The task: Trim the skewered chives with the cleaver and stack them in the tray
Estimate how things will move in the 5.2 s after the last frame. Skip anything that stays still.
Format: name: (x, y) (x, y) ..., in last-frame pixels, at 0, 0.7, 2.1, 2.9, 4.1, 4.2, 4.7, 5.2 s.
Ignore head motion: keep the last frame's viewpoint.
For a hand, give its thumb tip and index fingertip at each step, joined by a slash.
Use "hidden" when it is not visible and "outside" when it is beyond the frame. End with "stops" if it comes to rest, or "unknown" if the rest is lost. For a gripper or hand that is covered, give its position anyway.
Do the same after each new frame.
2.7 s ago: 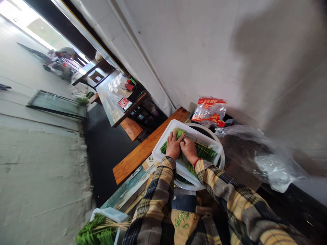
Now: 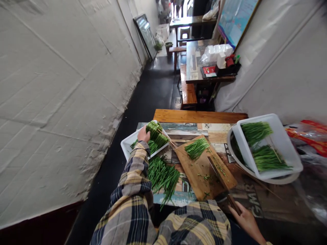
cleaver with wooden handle: (219, 177) (221, 176) (247, 180) (237, 170) (240, 172) (239, 171) (237, 169) (239, 163)
skewer of green chives: (152, 132) (150, 141) (215, 168) (205, 167) (204, 160) (204, 159) (206, 158) (202, 162)
left hand: (150, 132)/(148, 125) (146, 132)/(144, 131) (221, 161)/(217, 161) (211, 158)/(208, 158) (201, 149)/(200, 140) (200, 151)/(199, 141) (198, 150)/(196, 141) (198, 175)/(191, 162)
right hand: (230, 208)/(229, 206) (233, 206)/(232, 204) (261, 202)/(256, 199) (256, 196)/(250, 194) (261, 203)/(254, 200) (261, 202)/(253, 199) (258, 199)/(252, 196) (258, 194)/(255, 197)

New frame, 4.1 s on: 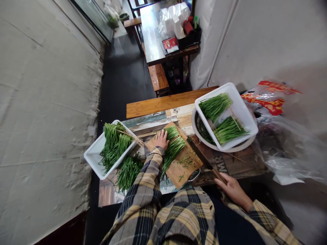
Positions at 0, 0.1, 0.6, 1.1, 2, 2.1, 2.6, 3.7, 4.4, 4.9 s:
cleaver with wooden handle: (200, 155) (199, 154) (198, 152) (197, 147) (185, 160) (183, 162) (173, 164) (171, 167) (185, 175) (200, 158)
skewer of green chives: (173, 150) (173, 149) (173, 149) (169, 154) (166, 158) (166, 158) (173, 150) (174, 148) (174, 148) (177, 144)
left hand: (168, 141)/(167, 131) (168, 142)/(166, 133) (164, 143)/(162, 134) (167, 167)/(160, 156) (164, 168)/(153, 158) (166, 168)/(155, 156) (166, 166)/(162, 154) (162, 162)/(164, 156) (150, 170)/(149, 163) (178, 151)/(177, 141)
right hand: (215, 180)/(212, 176) (215, 179)/(212, 176) (213, 177)/(211, 173) (211, 174)/(211, 176) (199, 186)/(199, 181) (196, 186)/(197, 181) (185, 186)/(186, 182) (179, 181)/(180, 178) (198, 194)/(195, 188) (214, 187)/(211, 181)

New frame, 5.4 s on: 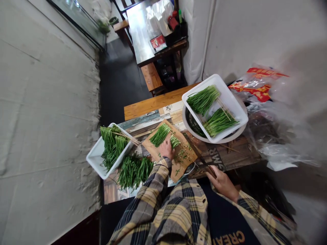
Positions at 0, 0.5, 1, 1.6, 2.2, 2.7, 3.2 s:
cleaver with wooden handle: (195, 151) (185, 155) (181, 154) (178, 153) stops
skewer of green chives: (171, 144) (169, 154) (168, 158) (169, 158) (169, 158) (167, 159) (167, 160)
left hand: (173, 150)/(169, 141) (176, 159)/(169, 149) (179, 162)/(172, 150) (179, 163)/(172, 150) (179, 162)/(172, 150) (178, 161)/(174, 151) (180, 160)/(174, 150)
right hand: (209, 174)/(206, 168) (198, 173)/(198, 170) (194, 173)/(194, 170) (192, 171)/(192, 168) stops

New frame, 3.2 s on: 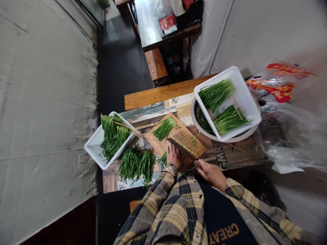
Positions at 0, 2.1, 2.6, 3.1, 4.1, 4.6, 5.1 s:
cleaver with wooden handle: (182, 149) hidden hidden hidden (196, 165) stops
skewer of green chives: (170, 154) hidden hidden (153, 169) (187, 170) (196, 165) (198, 167)
left hand: (184, 155)/(179, 145) (173, 182)/(173, 173) unknown

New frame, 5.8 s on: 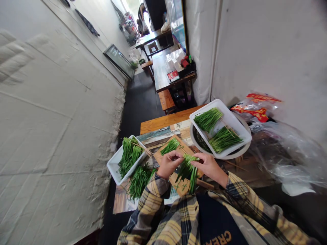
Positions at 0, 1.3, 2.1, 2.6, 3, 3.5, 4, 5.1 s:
skewer of green chives: (188, 169) (187, 170) (186, 171) (187, 172) (188, 173) (189, 169) (195, 167) (218, 145)
left hand: (185, 159)/(182, 159) (183, 159)/(182, 159) (183, 159)/(181, 159) (184, 161)/(182, 161) (186, 163)/(182, 163) (187, 158)/(183, 158) (192, 156)/(189, 157) (208, 139)/(205, 141)
right hand: (191, 162)/(190, 159) (190, 164)/(188, 162) (190, 164)/(188, 162) (190, 165)/(189, 162) (190, 165)/(190, 165) (195, 164)/(193, 157) (203, 160)/(206, 165) (221, 140)/(218, 132)

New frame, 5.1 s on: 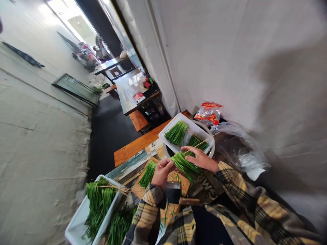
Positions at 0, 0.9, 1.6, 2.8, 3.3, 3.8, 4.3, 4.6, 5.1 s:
skewer of green chives: (185, 165) (197, 150) (194, 149) (198, 144) (198, 143) (197, 141) (195, 147) stops
left hand: (174, 163)/(173, 164) (194, 151)/(191, 152) (194, 150)/(191, 154) (188, 153)/(191, 148) (193, 157)/(194, 143) (192, 156)/(194, 145) (184, 157)/(182, 151) (185, 159)/(183, 158) (170, 151)/(170, 150)
right hand: (186, 159)/(183, 151) (200, 149)/(197, 149) (193, 144)/(190, 146) (217, 139)/(212, 136) (208, 146)/(205, 147) (199, 148)/(193, 143) (203, 130)/(200, 125) (197, 129)/(196, 128) (201, 137)/(203, 137)

